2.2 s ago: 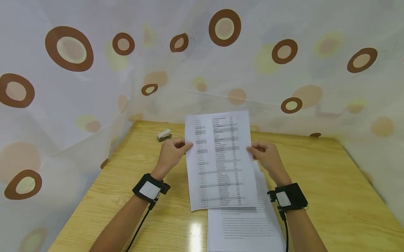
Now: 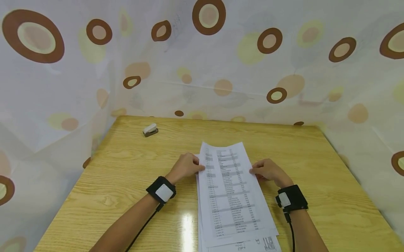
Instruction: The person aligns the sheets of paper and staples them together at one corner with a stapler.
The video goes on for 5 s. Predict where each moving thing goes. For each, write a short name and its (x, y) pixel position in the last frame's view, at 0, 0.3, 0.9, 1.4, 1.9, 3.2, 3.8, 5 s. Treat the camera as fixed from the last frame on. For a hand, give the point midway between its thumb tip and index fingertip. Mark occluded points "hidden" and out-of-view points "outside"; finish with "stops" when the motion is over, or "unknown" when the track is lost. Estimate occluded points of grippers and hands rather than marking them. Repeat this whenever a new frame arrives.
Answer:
paper sheet with printed table: (231, 188) (231, 188) (230, 191) (230, 191) (228, 190) (232, 191) (232, 186) (233, 166)
stack of printed papers: (234, 203) (234, 203) (234, 203) (232, 200) (230, 199) (235, 200) (234, 195) (234, 175)
left hand: (209, 167) (207, 170) (201, 168) (207, 157) (205, 158) (211, 162) (214, 164) (212, 153)
right hand: (252, 169) (252, 170) (256, 167) (249, 158) (251, 165) (256, 174) (258, 171) (258, 152)

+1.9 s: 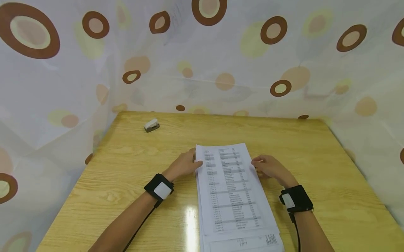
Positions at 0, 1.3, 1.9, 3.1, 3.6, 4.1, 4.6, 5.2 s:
paper sheet with printed table: (230, 186) (234, 187) (234, 182) (234, 162) (236, 147) (239, 132) (238, 143) (236, 148)
stack of printed papers: (232, 195) (237, 196) (236, 191) (236, 171) (236, 151) (239, 133) (238, 143) (236, 148)
left hand: (207, 154) (213, 158) (216, 160) (213, 150) (213, 141) (212, 133) (211, 140) (210, 147)
right hand: (254, 161) (258, 170) (260, 166) (260, 147) (267, 137) (269, 132) (269, 135) (265, 141)

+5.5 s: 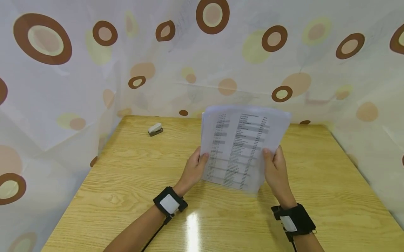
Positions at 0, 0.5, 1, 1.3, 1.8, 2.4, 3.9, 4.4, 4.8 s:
paper sheet with printed table: (239, 149) (241, 139) (239, 143) (238, 143) (241, 139) (239, 143) (233, 167) stops
stack of printed papers: (239, 149) (241, 139) (239, 143) (238, 143) (241, 139) (239, 143) (233, 167) stops
left hand: (214, 148) (214, 141) (213, 145) (212, 147) (215, 143) (214, 145) (209, 153) (195, 145) (174, 126)
right hand: (267, 144) (270, 138) (267, 143) (264, 146) (267, 143) (262, 147) (256, 158) stops

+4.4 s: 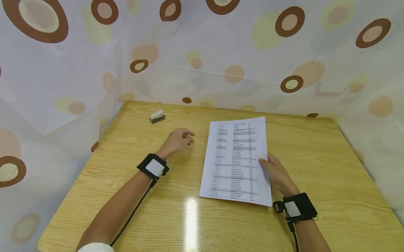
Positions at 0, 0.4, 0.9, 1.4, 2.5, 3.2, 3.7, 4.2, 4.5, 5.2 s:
small white stapler: (157, 116) (158, 115) (159, 115) (167, 118) (204, 126) (208, 129) (209, 131) (208, 135) (209, 137) (211, 133)
left hand: (198, 136) (177, 115) (164, 114) (174, 119) (208, 127) (213, 130) (214, 132) (214, 136) (214, 139) (216, 134)

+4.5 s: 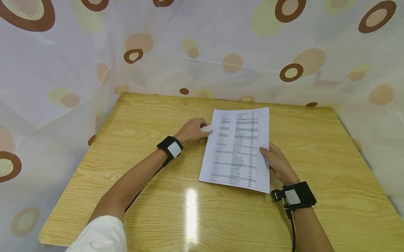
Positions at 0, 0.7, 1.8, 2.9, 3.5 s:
small white stapler: (206, 130) (208, 125) (208, 122) (208, 122) hidden
left hand: (212, 131) (214, 126) (213, 121) (215, 114) (215, 114)

